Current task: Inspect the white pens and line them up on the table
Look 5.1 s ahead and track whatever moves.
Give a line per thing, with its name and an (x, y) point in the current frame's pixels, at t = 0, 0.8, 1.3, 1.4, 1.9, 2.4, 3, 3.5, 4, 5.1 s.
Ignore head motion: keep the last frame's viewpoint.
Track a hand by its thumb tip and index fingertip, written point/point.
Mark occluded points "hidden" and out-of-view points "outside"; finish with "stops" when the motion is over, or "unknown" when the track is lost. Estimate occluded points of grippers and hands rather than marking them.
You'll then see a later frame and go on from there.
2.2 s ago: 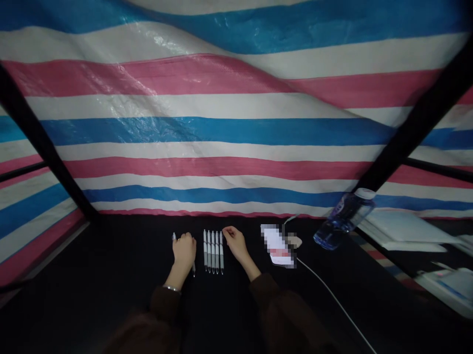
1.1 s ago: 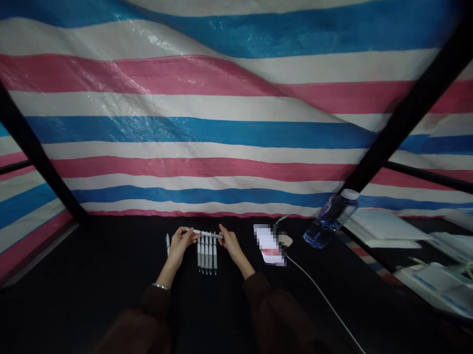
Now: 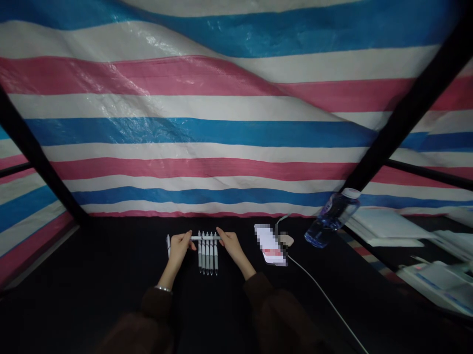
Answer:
right hand: (217, 228)/(224, 246) (219, 226)/(224, 243) (217, 227)/(222, 244) (217, 227)/(221, 243) (221, 224)/(224, 243) (220, 225)/(221, 238) (218, 228)/(218, 236) (218, 227)/(216, 234) (215, 231)/(214, 233) (208, 238)/(215, 243)

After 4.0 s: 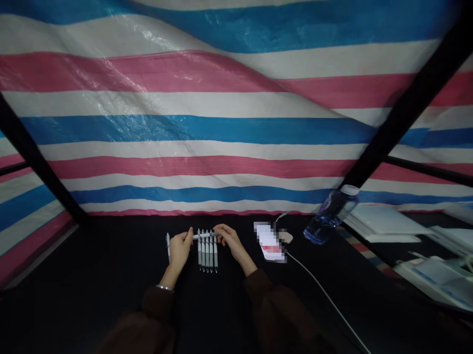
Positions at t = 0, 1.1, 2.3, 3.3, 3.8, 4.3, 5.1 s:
white pen with gray grip: (203, 235) (201, 236) (193, 234) (189, 231) (189, 231) (191, 231) (193, 232)
left hand: (193, 229)/(192, 246) (192, 228)/(192, 246) (183, 226)/(186, 243) (178, 226)/(184, 241) (179, 226)/(184, 241) (181, 226)/(185, 242) (185, 226)/(188, 239)
right hand: (215, 229)/(214, 231) (208, 236)/(215, 241) (210, 232)/(220, 241) (219, 223)/(224, 236) (217, 225)/(224, 237) (213, 228)/(221, 240) (211, 234)/(219, 240)

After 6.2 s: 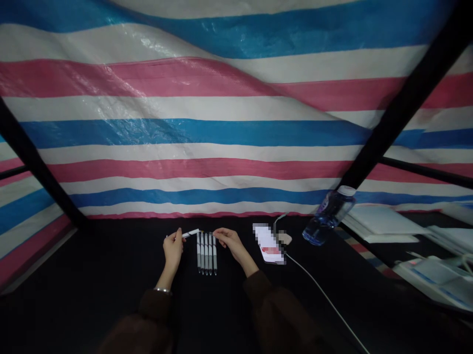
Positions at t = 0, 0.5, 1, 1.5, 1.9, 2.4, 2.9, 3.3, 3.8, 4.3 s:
white pen with gray grip: (190, 233) (200, 238) stops
left hand: (182, 228)/(185, 241) (190, 230)/(191, 244) (193, 231)/(191, 245) (191, 230)/(191, 244) stops
right hand: (214, 234)/(214, 235) (211, 238)/(209, 235) (211, 234)/(211, 238) (214, 231)/(217, 238) (217, 228)/(218, 237) (217, 229)/(218, 237) (215, 227)/(218, 242) stops

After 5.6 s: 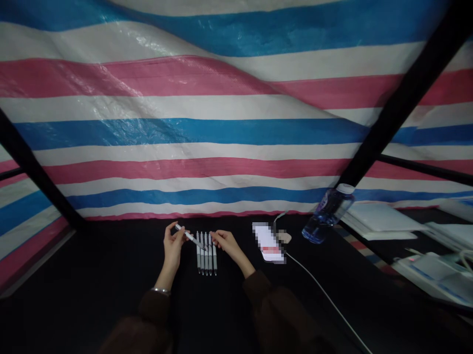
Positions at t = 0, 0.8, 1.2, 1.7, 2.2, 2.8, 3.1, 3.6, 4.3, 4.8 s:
white pen with gray grip: (191, 237) (190, 238) (188, 238) (184, 243) (188, 248) (194, 250) (195, 251) (194, 252) stops
white pen with gray grip: (167, 248) (167, 248) (167, 248) (167, 248) (167, 248) (167, 248) (167, 248) (167, 248) (175, 245) (180, 242)
left hand: (185, 228)/(178, 223) (185, 228)/(177, 221) (182, 228)/(174, 222) (180, 227)/(175, 221) (191, 233)/(185, 227) (194, 240)/(192, 232) (194, 242)/(195, 235) (193, 242)/(194, 237) (173, 240)/(172, 232) (173, 230)/(173, 227)

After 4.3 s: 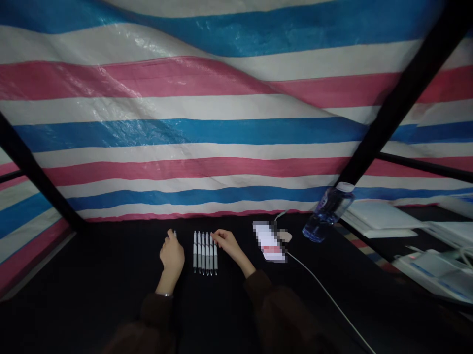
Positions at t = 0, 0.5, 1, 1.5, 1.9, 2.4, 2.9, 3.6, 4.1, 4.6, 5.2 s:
white pen with gray grip: (175, 246) (180, 243) (193, 236) (200, 238) (203, 227) (206, 233) (206, 237) stops
left hand: (174, 241)/(173, 233) (173, 231)/(174, 227) (182, 232)/(181, 225) (191, 235)/(192, 228) (195, 236)/(196, 232) (197, 236)/(200, 236) (201, 238)/(199, 245) (197, 236)/(196, 248) stops
right hand: (210, 233)/(214, 241) (211, 231)/(214, 241) (213, 228)/(213, 241) (212, 227)/(212, 241) (213, 227)/(213, 243) (220, 223)/(222, 237) (218, 224)/(221, 241) (216, 225)/(221, 242) (218, 225)/(219, 235) (215, 227)/(219, 236) (215, 230)/(216, 234)

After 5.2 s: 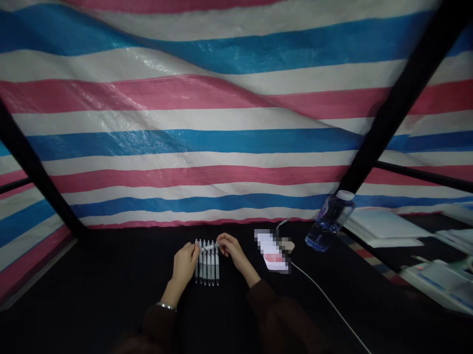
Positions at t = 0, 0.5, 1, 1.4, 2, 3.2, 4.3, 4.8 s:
white pen with gray grip: (207, 247) (207, 246) (207, 247) (207, 245) (207, 246) (204, 246) (198, 242) (199, 242)
left hand: (198, 244)/(198, 257) (197, 244)/(197, 256) (197, 244)/(197, 257) (198, 243)/(197, 257) (197, 244)/(197, 257) (193, 243)/(194, 257) stops

